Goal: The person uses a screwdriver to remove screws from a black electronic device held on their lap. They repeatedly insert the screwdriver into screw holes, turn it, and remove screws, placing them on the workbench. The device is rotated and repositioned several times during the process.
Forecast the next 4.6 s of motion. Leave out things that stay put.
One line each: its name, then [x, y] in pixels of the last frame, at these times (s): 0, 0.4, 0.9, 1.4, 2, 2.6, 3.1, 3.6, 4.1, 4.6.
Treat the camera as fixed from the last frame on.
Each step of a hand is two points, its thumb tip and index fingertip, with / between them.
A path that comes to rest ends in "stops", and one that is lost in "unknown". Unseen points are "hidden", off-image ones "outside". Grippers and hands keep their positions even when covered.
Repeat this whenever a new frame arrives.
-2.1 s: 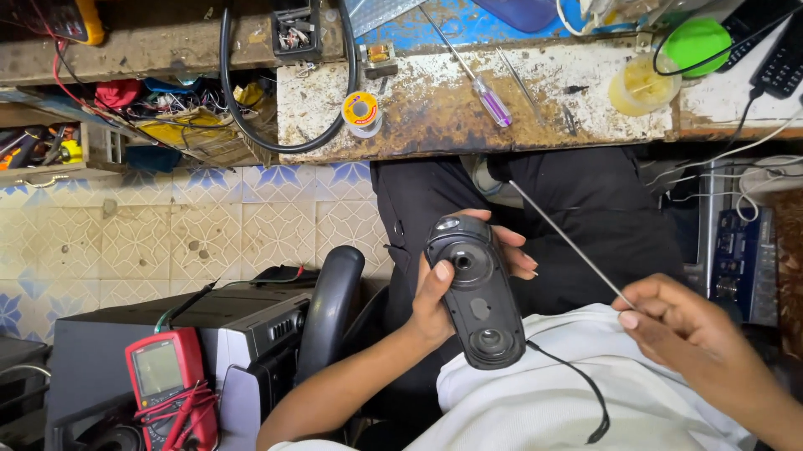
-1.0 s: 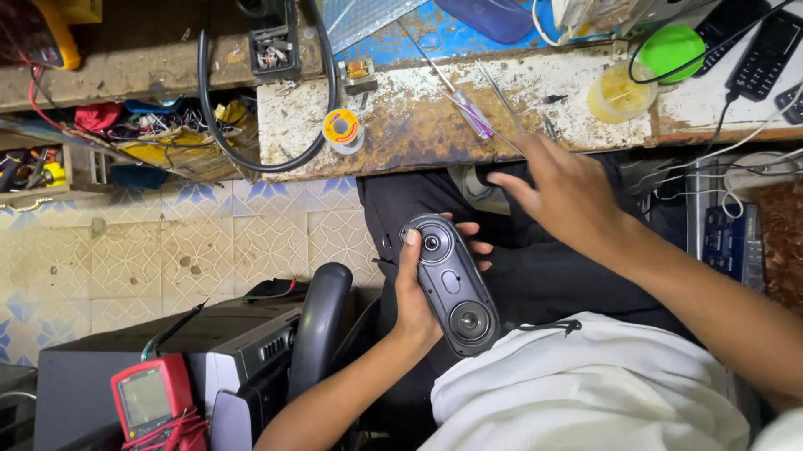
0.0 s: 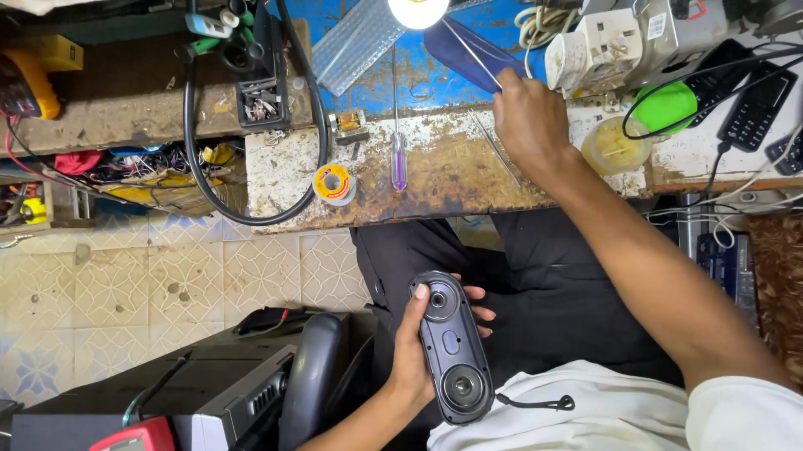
black portable speaker: [450, 346] [450, 346] [451, 344] [449, 336] [417, 312] [400, 314] stops
long red-handled screwdriver: [489, 75] [464, 101] [431, 135] [503, 84] [510, 147] [516, 305] [520, 306] [522, 309] [526, 311] [529, 313]
blue oval speaker cover: [473, 55] [426, 114] [427, 118] [437, 118] stops
left hand: [423, 289]/[460, 283] [423, 290]/[461, 283] [416, 285]/[460, 281] [411, 279]/[468, 285] [362, 276]/[419, 237] [339, 287]/[398, 226] [334, 287]/[401, 225] [335, 286]/[405, 227] stops
right hand: [500, 97]/[503, 91] [467, 148]/[464, 150] [451, 165]/[456, 161] [518, 116]/[513, 87] [541, 190]/[527, 160] [569, 352]/[546, 322] [574, 355]/[551, 325] [576, 357]/[550, 324] [583, 357]/[555, 324] [587, 359]/[560, 324]

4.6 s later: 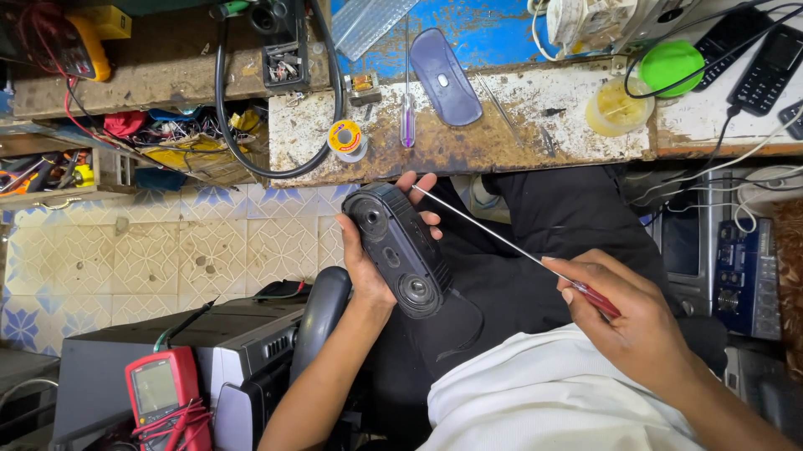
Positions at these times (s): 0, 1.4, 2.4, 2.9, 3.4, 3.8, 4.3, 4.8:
black portable speaker: [395, 251] [412, 253] [427, 252] [416, 247] [404, 254] [402, 251] [403, 250] [414, 253]
long red-handled screwdriver: [516, 251] [524, 255] [534, 249] [606, 232] [684, 252] [630, 296] [603, 293] [589, 276]
left hand: [340, 218]/[412, 175] [370, 236]/[419, 177] [429, 265]/[408, 178] [405, 223]/[416, 178] [365, 238]/[416, 192] [377, 242]/[409, 190] [385, 239]/[411, 192] [396, 231]/[424, 197]
right hand: [568, 292]/[544, 260] [577, 297]/[551, 264] [593, 292]/[573, 265] [680, 296]/[676, 283] outside/[777, 332] [729, 352]/[702, 339] [670, 346]/[677, 325] [622, 311]/[619, 281]

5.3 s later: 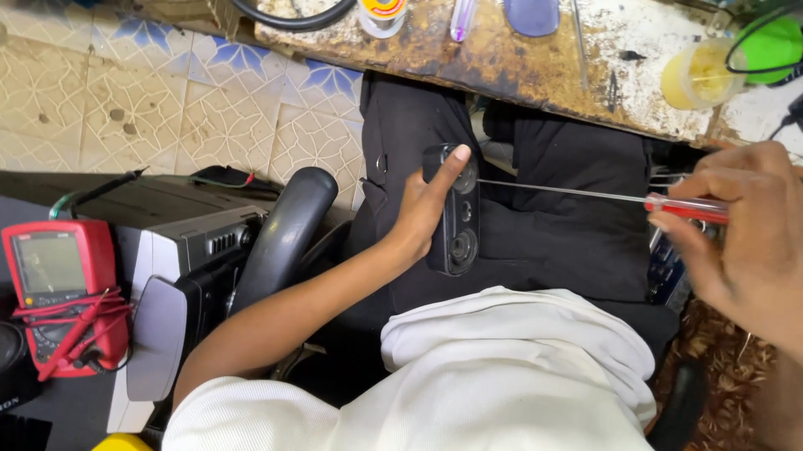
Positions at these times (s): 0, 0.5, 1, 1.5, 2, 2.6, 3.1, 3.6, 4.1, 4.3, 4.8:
black portable speaker: [454, 210] [447, 211] [449, 210] [452, 208] [452, 208] [453, 209] [456, 210] [454, 210] [454, 212] [454, 217] [461, 227]
long red-handled screwdriver: [605, 197] [587, 174] [592, 179] [600, 172] [600, 171] [603, 173] [604, 169] [604, 172] [603, 176] [597, 195] [595, 229]
left hand: [463, 149]/[469, 168] [453, 151]/[461, 161] [456, 149]/[461, 161] [459, 146]/[456, 154] [461, 148]/[461, 154] [462, 147]/[460, 152] [464, 148]/[460, 151] [462, 149]/[457, 153] [465, 151]/[460, 163] [470, 157]/[472, 162] [490, 177]/[468, 197]
right hand: [659, 218]/[693, 174] [662, 166]/[656, 160] [641, 161]/[662, 164] [673, 188]/[667, 136] [657, 166]/[678, 137] [671, 186]/[656, 135] [663, 171]/[664, 128] [653, 176]/[659, 158] [655, 169]/[662, 173] [641, 223]/[667, 189] [646, 252]/[638, 251]

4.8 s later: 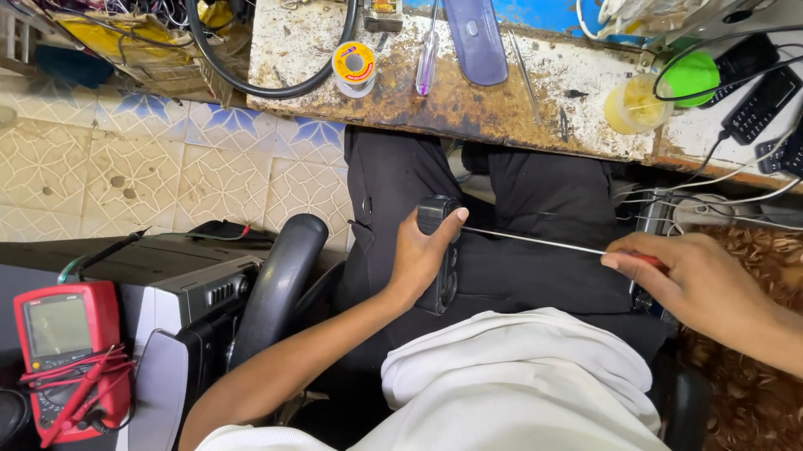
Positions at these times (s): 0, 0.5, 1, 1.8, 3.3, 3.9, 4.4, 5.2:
black portable speaker: [440, 256] [438, 255] [444, 249] [414, 257] [439, 237] [437, 212] [427, 204] [431, 207]
long red-handled screwdriver: [565, 247] [559, 249] [575, 244] [564, 239] [467, 240] [519, 227] [583, 267] [610, 325]
left hand: [461, 208]/[444, 228] [461, 205]/[437, 231] [466, 203]/[448, 220] [372, 180]/[446, 220] [404, 177]/[454, 201] [396, 202]/[479, 171] [389, 197]/[465, 161] [404, 205]/[463, 168]
right hand: [611, 263]/[606, 263] [604, 279]/[593, 246] [618, 248]/[616, 287] [603, 286]/[580, 297] [467, 296]/[463, 271] [510, 295]/[507, 253] [673, 336]/[679, 304] [710, 378]/[681, 345]

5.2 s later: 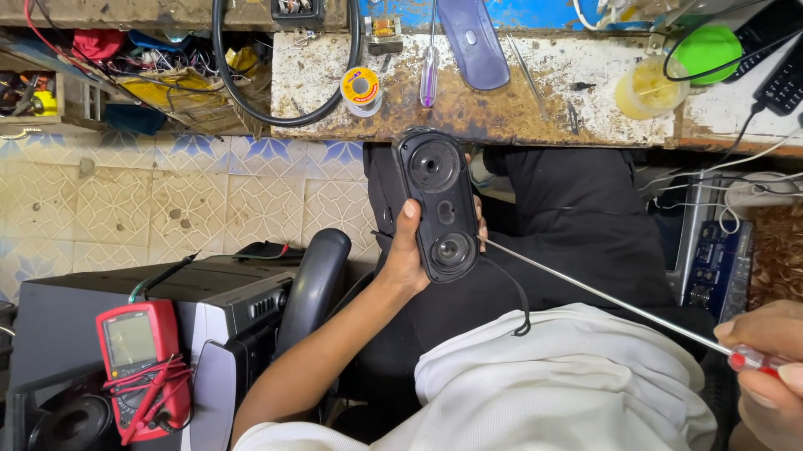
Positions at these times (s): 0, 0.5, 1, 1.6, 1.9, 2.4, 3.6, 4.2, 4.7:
black portable speaker: [438, 205] [443, 206] [443, 207] [447, 208] [463, 215] [459, 216] [460, 223] [432, 198] [427, 194]
long red-handled screwdriver: [640, 312] [631, 323] [590, 328] [598, 280] [581, 281] [585, 272] [584, 270] [597, 254] [701, 49]
left hand: [410, 204]/[468, 166] [388, 195]/[475, 162] [397, 189]/[478, 187] [422, 197]/[465, 206] [449, 207]/[474, 197] [446, 209]/[468, 185] [447, 203]/[470, 220] [407, 184]/[447, 193] [391, 173]/[456, 179]
right hand: [752, 361]/[722, 329] [708, 382]/[715, 366] [602, 396]/[630, 361] [645, 330]/[658, 284] [661, 309]/[623, 286] [631, 294]/[610, 281] [619, 274]/[605, 292] [644, 267]/[635, 284] [694, 75]/[704, 47]

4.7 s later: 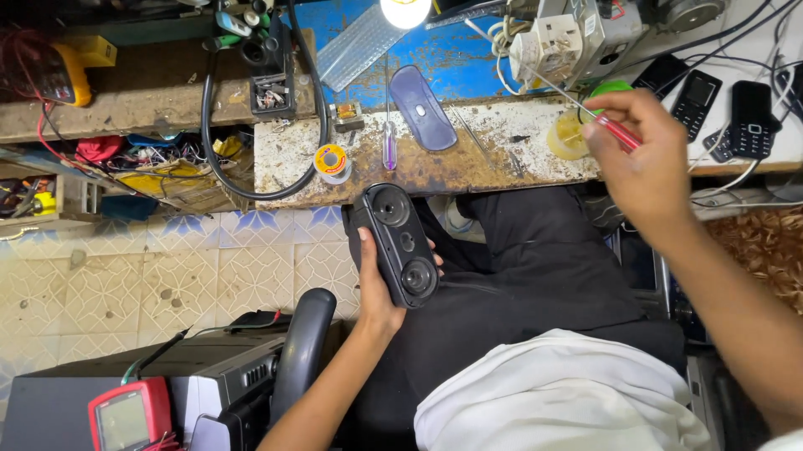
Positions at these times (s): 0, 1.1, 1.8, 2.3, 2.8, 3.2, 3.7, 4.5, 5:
black portable speaker: [397, 246] [380, 246] [362, 250] [362, 250] [373, 255] [382, 255] [390, 255] stops
long red-handled screwdriver: [585, 109] [514, 155] [498, 268] [501, 270] [527, 275] [532, 279] [534, 288] stops
left hand: [362, 231]/[421, 229] [331, 232]/[409, 211] [322, 234]/[398, 196] [320, 232]/[398, 196] [325, 236]/[408, 200] [331, 237]/[414, 202] [347, 236]/[423, 205] [348, 235]/[422, 205] [355, 239]/[421, 206]
right hand: [585, 128]/[587, 107] [542, 182]/[536, 170] [541, 307]/[535, 294] [545, 309]/[538, 295] [577, 312]/[567, 298] [579, 315]/[569, 302] [575, 321]/[563, 314] [573, 323]/[562, 314] [569, 321]/[559, 312]

